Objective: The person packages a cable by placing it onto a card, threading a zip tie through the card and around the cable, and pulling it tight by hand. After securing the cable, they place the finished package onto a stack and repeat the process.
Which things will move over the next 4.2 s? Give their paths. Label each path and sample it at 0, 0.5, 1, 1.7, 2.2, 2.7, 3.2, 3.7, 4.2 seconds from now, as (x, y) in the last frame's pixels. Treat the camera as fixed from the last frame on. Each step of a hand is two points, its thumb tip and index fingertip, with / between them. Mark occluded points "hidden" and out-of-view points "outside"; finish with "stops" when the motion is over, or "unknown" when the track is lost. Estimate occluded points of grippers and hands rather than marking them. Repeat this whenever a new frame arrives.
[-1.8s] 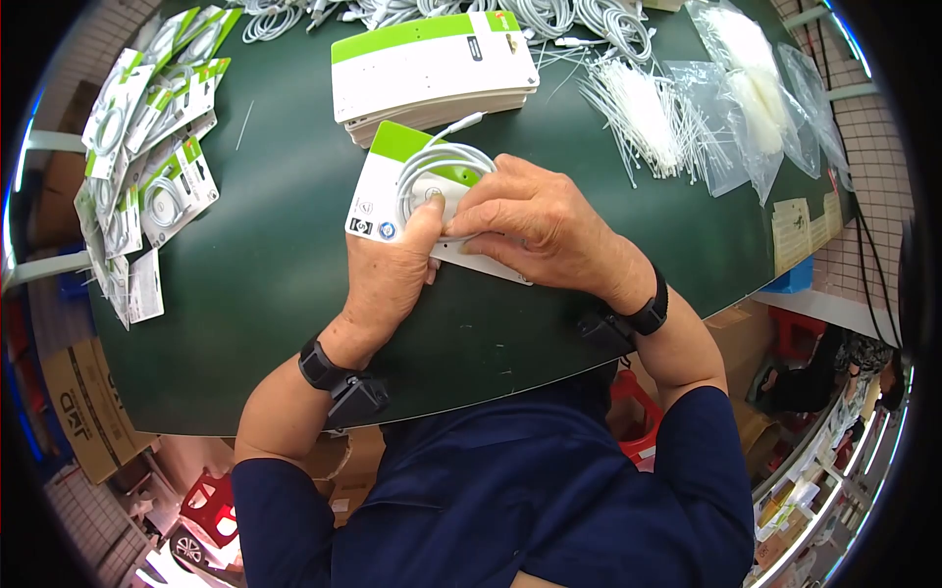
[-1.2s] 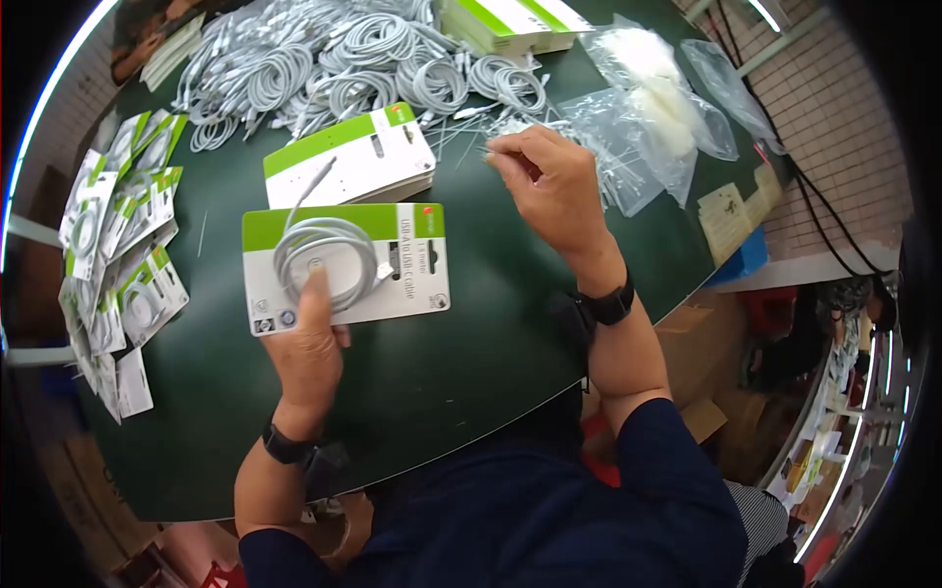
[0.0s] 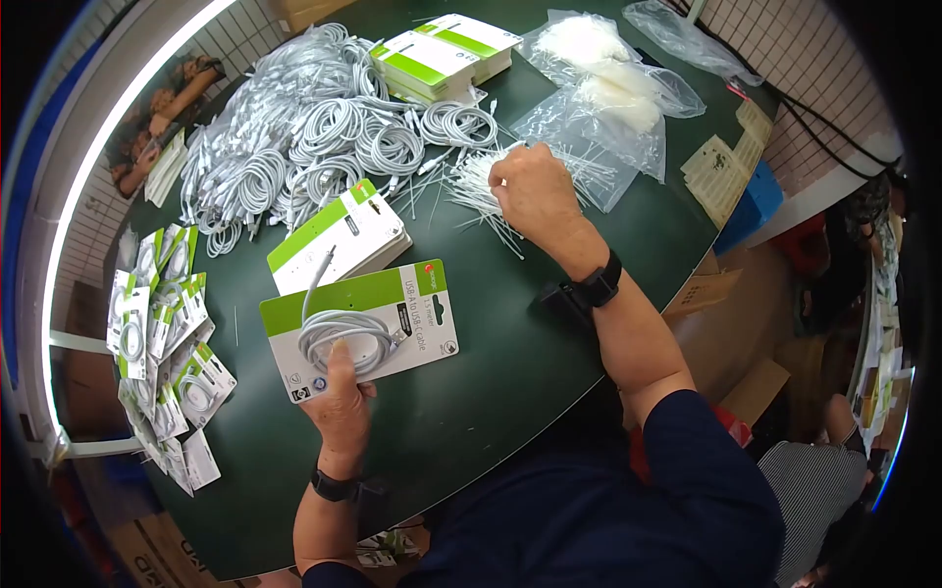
green and white packaging card: (361, 329) (380, 345) (427, 368) (427, 373) (429, 381) (469, 404) (474, 418) stops
coiled white USB cable: (344, 343) (383, 364) (442, 396) (444, 396) (447, 399) (539, 412) (536, 420) stops
white zip tie: hidden (493, 181) (456, 230) (431, 243) (435, 232) (424, 318) (438, 362) (432, 365) (436, 376)
left hand: (333, 341)/(319, 328) (368, 366)/(353, 352) (426, 388)/(412, 366) (433, 389)/(417, 369) (430, 389)/(417, 371) (447, 422)/(450, 400) stops
right hand: (498, 183)/(499, 178) (485, 162)/(487, 164) (446, 221)/(451, 232) (434, 244)/(446, 247) (437, 236)/(444, 235) (429, 311)/(422, 307) (441, 369)/(430, 358) (434, 373)/(427, 361) (438, 382)/(432, 371)

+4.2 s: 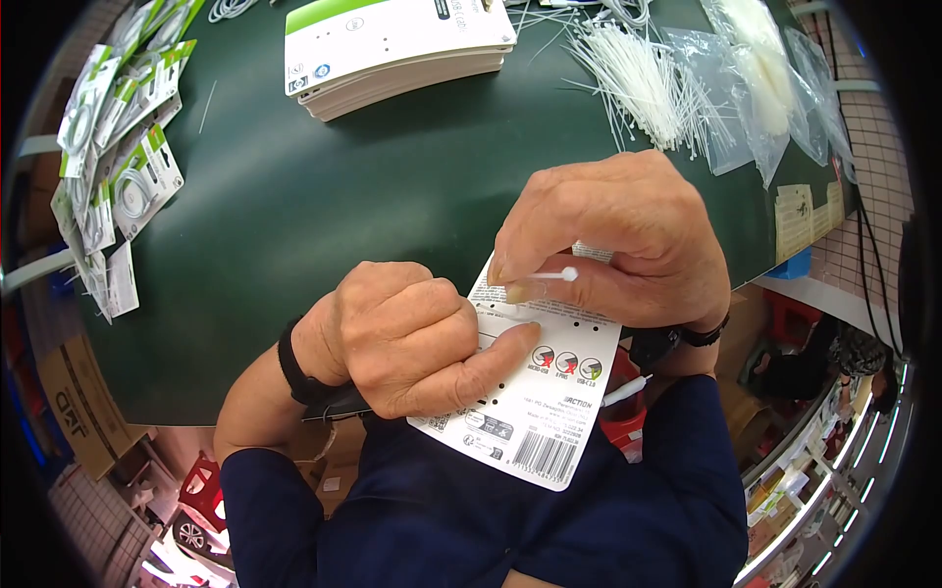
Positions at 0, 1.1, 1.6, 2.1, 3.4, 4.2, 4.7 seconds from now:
green and white packaging card: (527, 353) (536, 356) (467, 156) (427, 41) (460, 69) (468, 60) (424, 35)
coiled white USB cable: (623, 391) (630, 382) (461, 187) (389, 36) (456, 66) (474, 56) (460, 24)
white zip tie: (527, 278) (540, 279) (456, 287) (433, 163) hidden (496, 166) (486, 152)
left hand: (488, 342)/(527, 322) (502, 330)/(536, 307) (444, 193)/(430, 159) (367, 47)/(361, 27) (431, 73)/(410, 44) (444, 68)/(437, 45) (426, 63)/(424, 52)
right hand: (520, 286)/(528, 269) (528, 294)/(531, 282) (636, 79)/(654, 49) (479, 196)/(500, 165) (480, 165)/(475, 145) (479, 141)/(482, 126) (457, 121)/(466, 106)

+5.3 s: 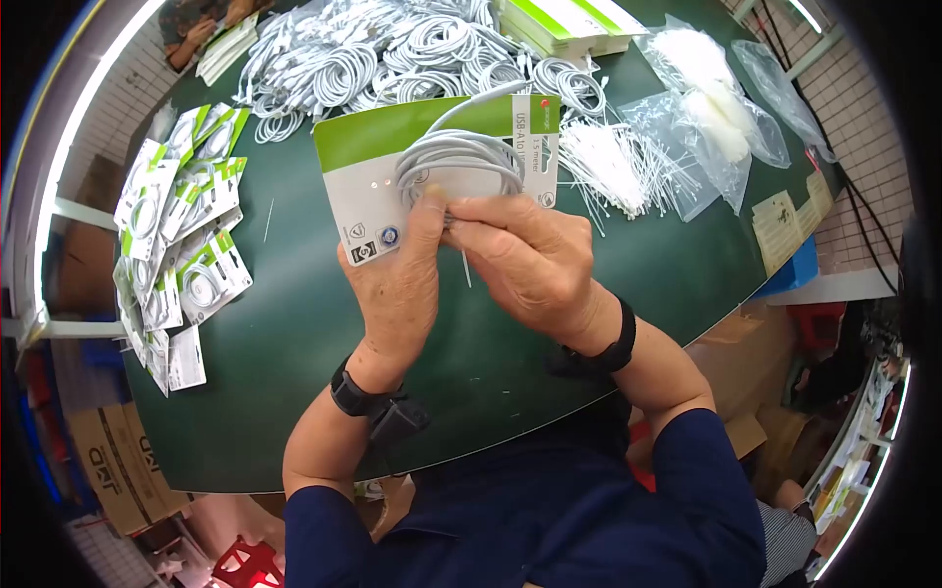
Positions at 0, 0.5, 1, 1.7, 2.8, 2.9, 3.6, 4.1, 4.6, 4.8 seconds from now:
green and white packaging card: (439, 173) (442, 165) (443, 164) (444, 166) (469, 189) (469, 187) (463, 182) (456, 177) (454, 178) (461, 182)
coiled white USB cable: (458, 173) (450, 175) (444, 176) (446, 176) (477, 183) stops
white zip tie: (465, 265) (473, 271) (464, 269) (463, 273) (499, 183) (485, 199) (476, 217) (476, 243) stops
left hand: (431, 190)/(416, 164) (429, 185)/(402, 149) (428, 188)/(416, 160) (428, 187)/(418, 162) (461, 204)/(453, 178) (461, 204)/(452, 177) (456, 200)/(444, 172) (450, 197)/(431, 164) (448, 198)/(431, 169) (455, 202)/(441, 172)
right hand: (464, 234)/(463, 226) (469, 250)/(467, 243) (459, 266)/(465, 261) (455, 283)/(463, 280) (487, 205)/(504, 192) (487, 201)/(501, 189) (497, 235)/(479, 221) (497, 240)/(485, 231) (495, 238)/(477, 228) (498, 230)/(481, 223)

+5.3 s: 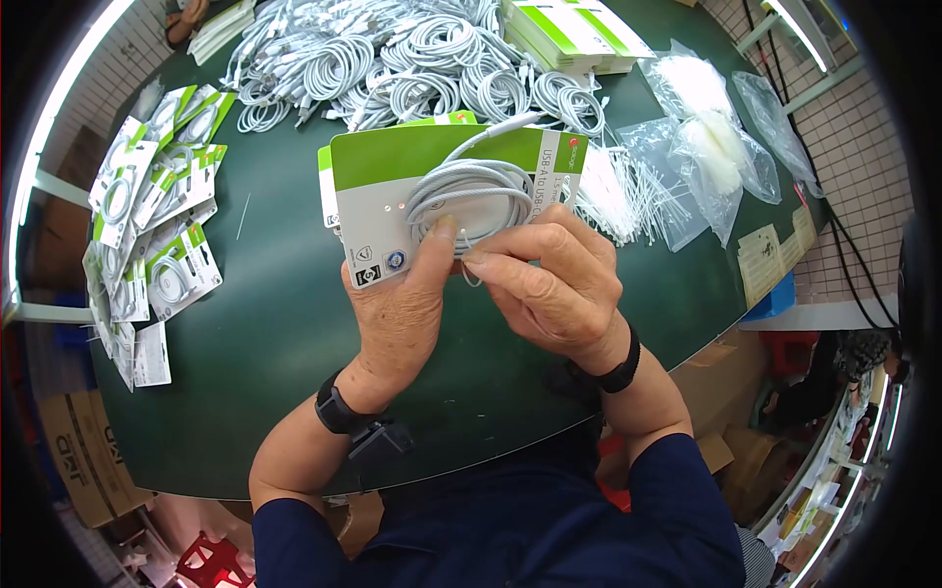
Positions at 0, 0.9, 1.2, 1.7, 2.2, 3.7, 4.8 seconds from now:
green and white packaging card: (453, 198) (414, 153) (554, 162) (673, 225) (651, 205) (611, 377) (499, 269)
coiled white USB cable: (469, 204) (393, 149) (537, 150) (665, 217) (644, 200) (593, 383) (485, 274)
left hand: (443, 222)/(429, 188) (411, 232)/(389, 189) (533, 245)/(535, 192) (644, 284)/(637, 248) (623, 271)/(619, 230) (609, 367)/(608, 354) (471, 274)/(467, 229)
right hand: (486, 257)/(475, 259) (486, 260)/(503, 245) (569, 264)/(590, 254) (643, 290)/(656, 279) (668, 301)/(669, 297) (673, 346)/(673, 347) (538, 246)/(544, 231)

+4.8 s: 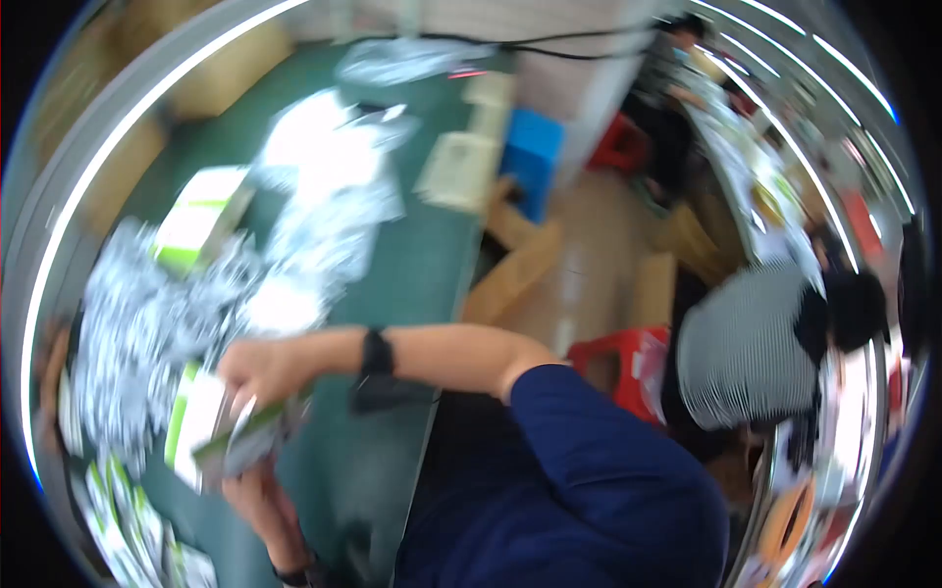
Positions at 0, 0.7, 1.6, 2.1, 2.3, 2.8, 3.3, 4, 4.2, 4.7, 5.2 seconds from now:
green and white packaging card: (253, 438) (205, 430) (230, 453) (251, 456) (246, 451) (255, 445) stops
coiled white USB cable: (258, 444) (199, 439) (228, 470) (251, 466) (248, 461) (259, 460) stops
left hand: (246, 454)/(229, 433) (202, 456)/(202, 437) (223, 474)/(176, 453) (257, 471)/(228, 448) (250, 465)/(224, 444) (258, 464)/(237, 454) stops
right hand: (246, 412)/(247, 397) (209, 399)/(209, 382) (236, 426)/(223, 406) (242, 451)/(223, 439) (244, 442)/(232, 435) (253, 433)/(244, 430) (258, 433)/(247, 434) (262, 423)/(252, 429) (263, 434)/(251, 434) (266, 444)/(251, 438) (264, 445)/(251, 437)

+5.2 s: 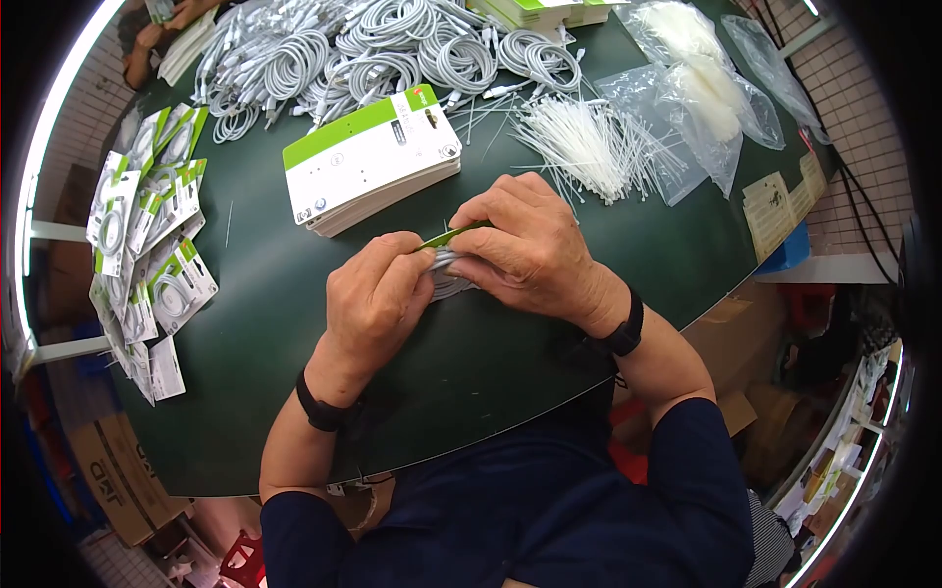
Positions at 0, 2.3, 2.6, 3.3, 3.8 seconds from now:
green and white packaging card: (447, 244) hidden hidden (506, 276) (506, 274)
coiled white USB cable: (449, 272) hidden hidden (493, 287) (492, 287)
white zip tie: (445, 226) hidden hidden (488, 245) (485, 244)
white zip tie: hidden hidden hidden (527, 178) (523, 198)

